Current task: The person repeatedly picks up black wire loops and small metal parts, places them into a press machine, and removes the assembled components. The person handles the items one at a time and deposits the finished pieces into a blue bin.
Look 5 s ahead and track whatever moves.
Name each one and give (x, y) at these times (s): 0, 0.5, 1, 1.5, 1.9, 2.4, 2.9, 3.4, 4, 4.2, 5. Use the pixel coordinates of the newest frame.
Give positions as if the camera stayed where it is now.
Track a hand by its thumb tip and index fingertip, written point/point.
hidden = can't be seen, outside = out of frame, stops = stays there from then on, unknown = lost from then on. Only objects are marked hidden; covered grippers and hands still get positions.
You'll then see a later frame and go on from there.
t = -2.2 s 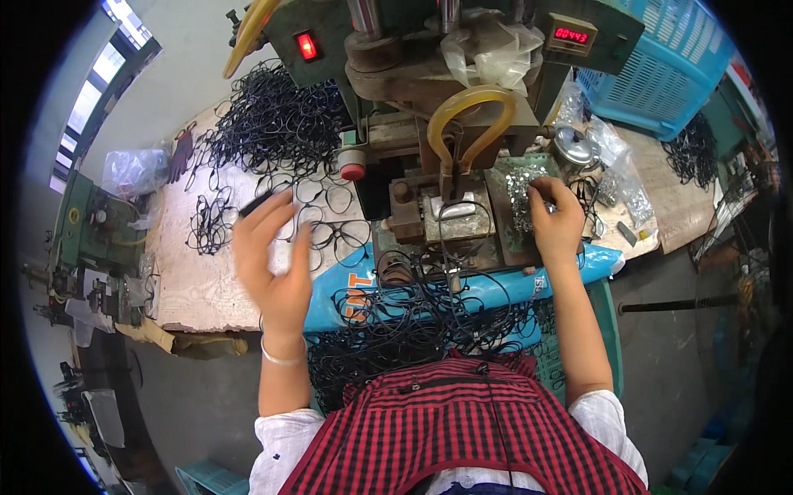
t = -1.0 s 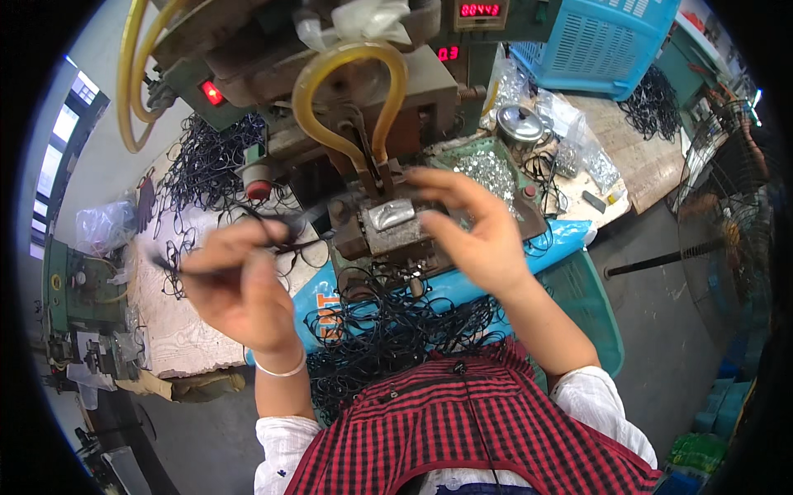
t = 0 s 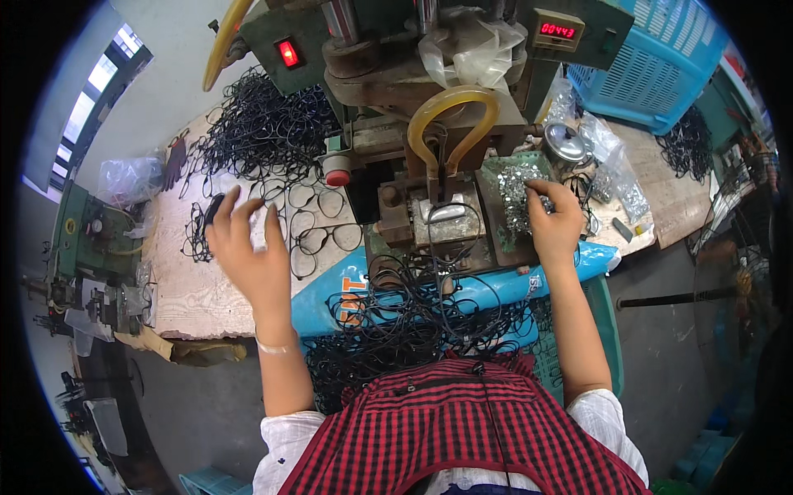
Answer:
black eyeglass frame: (301, 245) (284, 228) (297, 181) (455, 253) (455, 257) (443, 259) (443, 259) (443, 259) hidden hidden hidden
black eyeglass frame: (283, 218) (283, 218) (283, 218) (283, 218) (283, 218) (283, 218) (287, 217) (314, 159) (457, 253) (455, 257) (444, 263)
black eyeglass frame: (328, 236) (328, 236) (328, 236) (328, 236) (328, 236) (328, 236) (328, 236) (328, 236) (328, 236) (328, 236) (301, 242)
left hand: (281, 213)/(267, 210) (274, 212)/(271, 217) (277, 193)/(263, 178) (432, 275)/(428, 283) (440, 283)/(441, 287) (267, 226)/(277, 216) (275, 210)/(270, 212) (275, 184)/(253, 174) (441, 277)/(436, 285) (442, 288)/(442, 288) (298, 243)/(294, 236)
right hand: (531, 192)/(533, 185) (503, 205)/(505, 190) (441, 201)/(462, 149) (526, 207)/(532, 200) (528, 191)/(531, 187) (527, 192)/(529, 184) (462, 194)/(464, 178) (442, 209)/(455, 163) (527, 200)/(533, 196) (534, 194)/(535, 189) (507, 203)/(504, 191)

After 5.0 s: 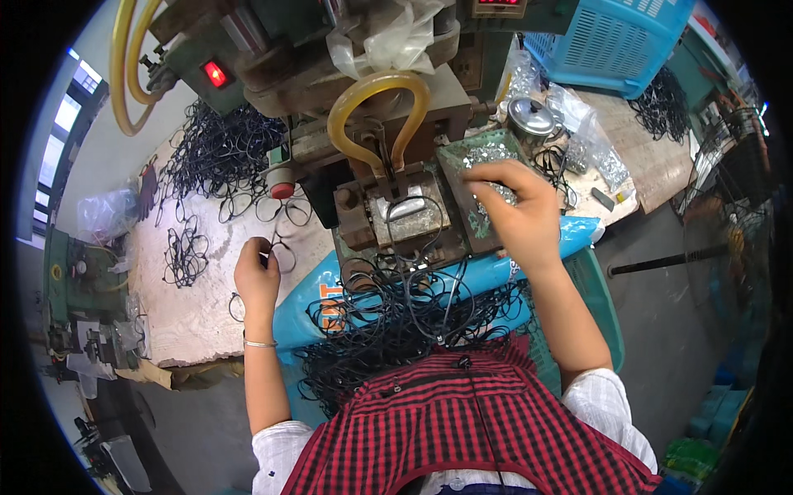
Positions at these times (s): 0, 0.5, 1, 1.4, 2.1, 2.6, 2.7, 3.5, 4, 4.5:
black eyeglass frame: (278, 251) (227, 214) (413, 256) (418, 251) (412, 262) (412, 262) (412, 262) hidden hidden hidden
black eyeglass frame: (283, 209) (283, 209) (283, 209) (283, 209) (283, 209) (283, 208) (279, 212) (424, 247) (452, 245) (444, 248)
black eyeglass frame: hidden hidden hidden hidden hidden hidden hidden hidden (164, 280) (192, 258)
bunch of black eyeglass frames: (390, 332) (390, 332) (390, 332) (390, 332) (380, 354) (373, 352) stops
left hand: (274, 252)/(269, 246) (235, 210)/(223, 190) (395, 254)/(421, 274) (403, 245)/(424, 270) (351, 393)/(353, 371) (267, 210)/(266, 215) (275, 200)/(269, 206) (423, 272)/(415, 279) (379, 273)/(384, 263) (203, 277)/(204, 269)
right hand: (475, 187)/(470, 176) (402, 193)/(420, 139) (500, 192)/(505, 182) (507, 174)/(510, 171) (516, 193)/(517, 184) (413, 190)/(423, 143) (409, 189)/(422, 143) (501, 181)/(507, 172) (516, 178)/(515, 171) (524, 190)/(525, 182)

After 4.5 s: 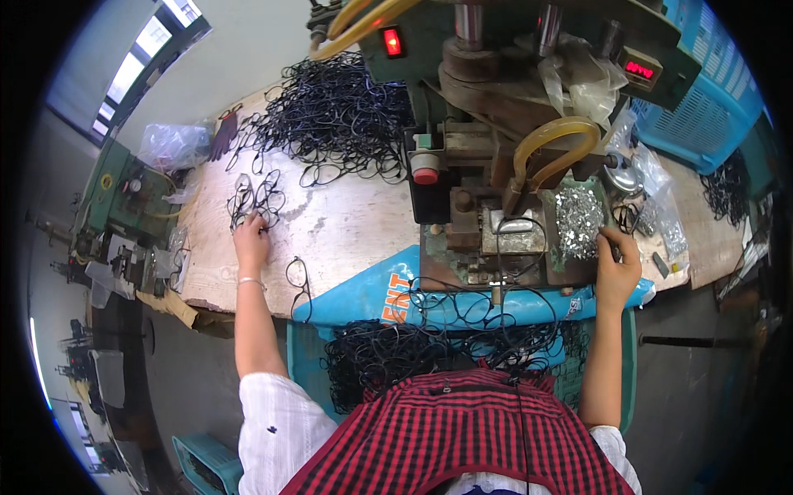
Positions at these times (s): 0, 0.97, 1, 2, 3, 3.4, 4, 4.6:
black eyeglass frame: (258, 213) (267, 195) (241, 210) hidden hidden hidden hidden hidden
bunch of black eyeglass frames: (428, 349) (428, 349) (428, 349) (369, 362) (363, 380) (343, 370) stops
blue plastic sheet with orange lettering: (465, 307) (465, 307) (465, 307) (465, 307) (452, 303) (444, 306) (430, 310) (392, 310)
left hand: (262, 233)/(265, 227) (259, 190)/(273, 177) (238, 196)/(251, 187) (325, 352)/(320, 347) (370, 365)/(361, 359) (339, 342)/(353, 351) (358, 369)/(360, 377) (214, 179)/(219, 181)
right hand: (600, 238)/(603, 231) (548, 263)/(561, 216) (574, 276)/(583, 239) (371, 354)/(377, 340) (534, 383)/(542, 374) (396, 349)/(389, 338) (363, 362)/(365, 356) (358, 281)/(356, 278)

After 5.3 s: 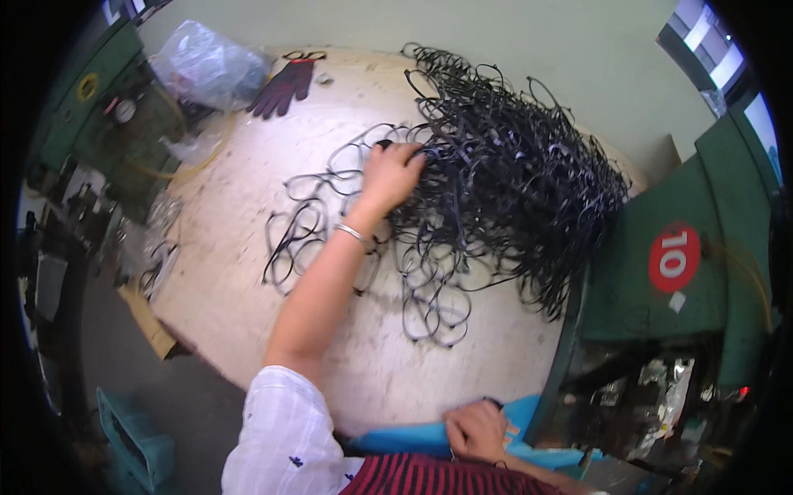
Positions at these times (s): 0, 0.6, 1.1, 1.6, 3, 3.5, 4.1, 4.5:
black eyeglass frame: hidden hidden hidden (530, 453) (622, 466) (622, 466) hidden hidden
black eyeglass frame: hidden hidden hidden hidden hidden (504, 382) (625, 460) (621, 460)
large tangled heap of eyeglass frames: (508, 179) (466, 222) (538, 287) (618, 359) stops
blue plastic sheet with orange lettering: (477, 439) (506, 467) outside (597, 492) stops
left hand: (416, 157)/(413, 147) (288, 273)/(269, 256) (409, 384)/(420, 374) (540, 448)/(540, 444) (367, 366)/(372, 357) (514, 385)/(514, 376) (607, 483)/(621, 490) (613, 475)/(619, 480)
right hand: (447, 423)/(447, 417) (439, 408)/(439, 404) (581, 473)/(580, 471) (648, 384)/(652, 379) (641, 413)/(646, 408) (647, 418)/(666, 391) (645, 405)/(654, 397) (637, 396)/(642, 392)

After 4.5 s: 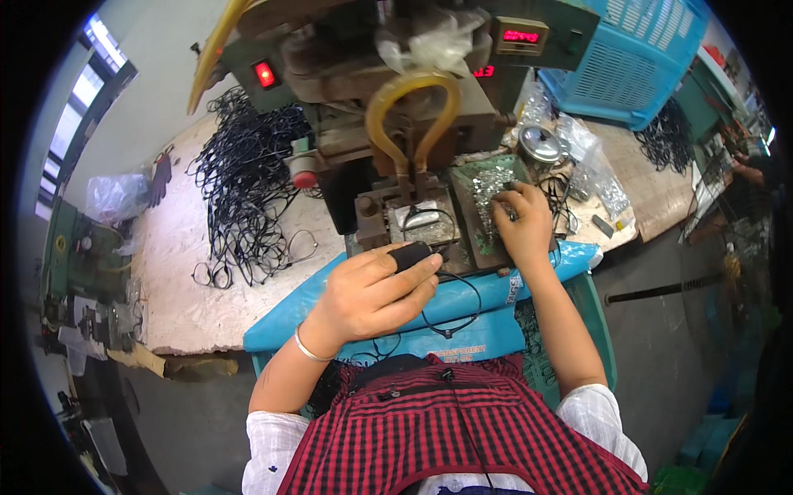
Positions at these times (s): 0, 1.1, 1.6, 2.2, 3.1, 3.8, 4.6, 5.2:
black eyeglass frame: (213, 273) (225, 260) (251, 176) (427, 267) (447, 335) stops
black eyeglass frame: hidden hidden (219, 290) (219, 290) (215, 290) (246, 210) (428, 261) (438, 267)
left hand: (423, 285)/(423, 286) (232, 252)/(230, 247) (287, 175)/(285, 153) (414, 259)/(443, 269) (213, 298)/(209, 300) (260, 196)/(270, 177) (416, 253)/(445, 269) (294, 264)/(294, 256)
right hand: (493, 207)/(496, 200) (470, 215)/(473, 187) (414, 206)/(430, 160) (508, 198)/(513, 194) (510, 190)/(512, 184) (417, 207)/(428, 168) (493, 208)/(497, 199) (500, 192)/(503, 186)

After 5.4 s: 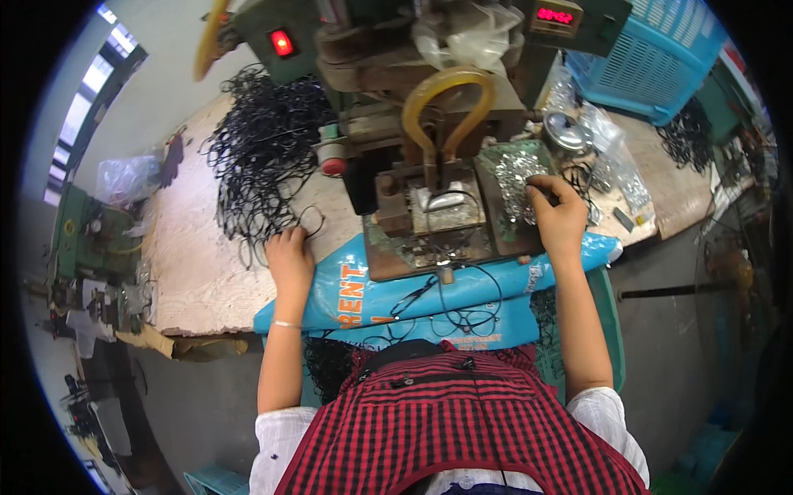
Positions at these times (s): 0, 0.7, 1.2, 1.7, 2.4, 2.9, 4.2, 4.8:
black eyeglass frame: (297, 226) (265, 171) (459, 241) (457, 251) (455, 256) (455, 256) hidden hidden
black eyeglass frame: hidden hidden (295, 251) (295, 251) (296, 235) (281, 191) (457, 256) (457, 256)
black eyeglass frame: hidden hidden hidden hidden hidden hidden (283, 247) (290, 227)
left hand: (303, 243)/(304, 235) (267, 180)/(265, 169) (433, 268)/(431, 274) (442, 276)/(446, 271) (290, 248)/(292, 240) (282, 206)/(275, 191) (402, 324)/(385, 287) (291, 238)/(288, 231)
right hand: (529, 191)/(531, 182) (441, 190)/(457, 145) (532, 197)/(537, 185) (541, 180)/(543, 175) (520, 195)/(519, 183) (450, 187)/(467, 142) (536, 183)/(537, 175) (471, 182)/(474, 153)

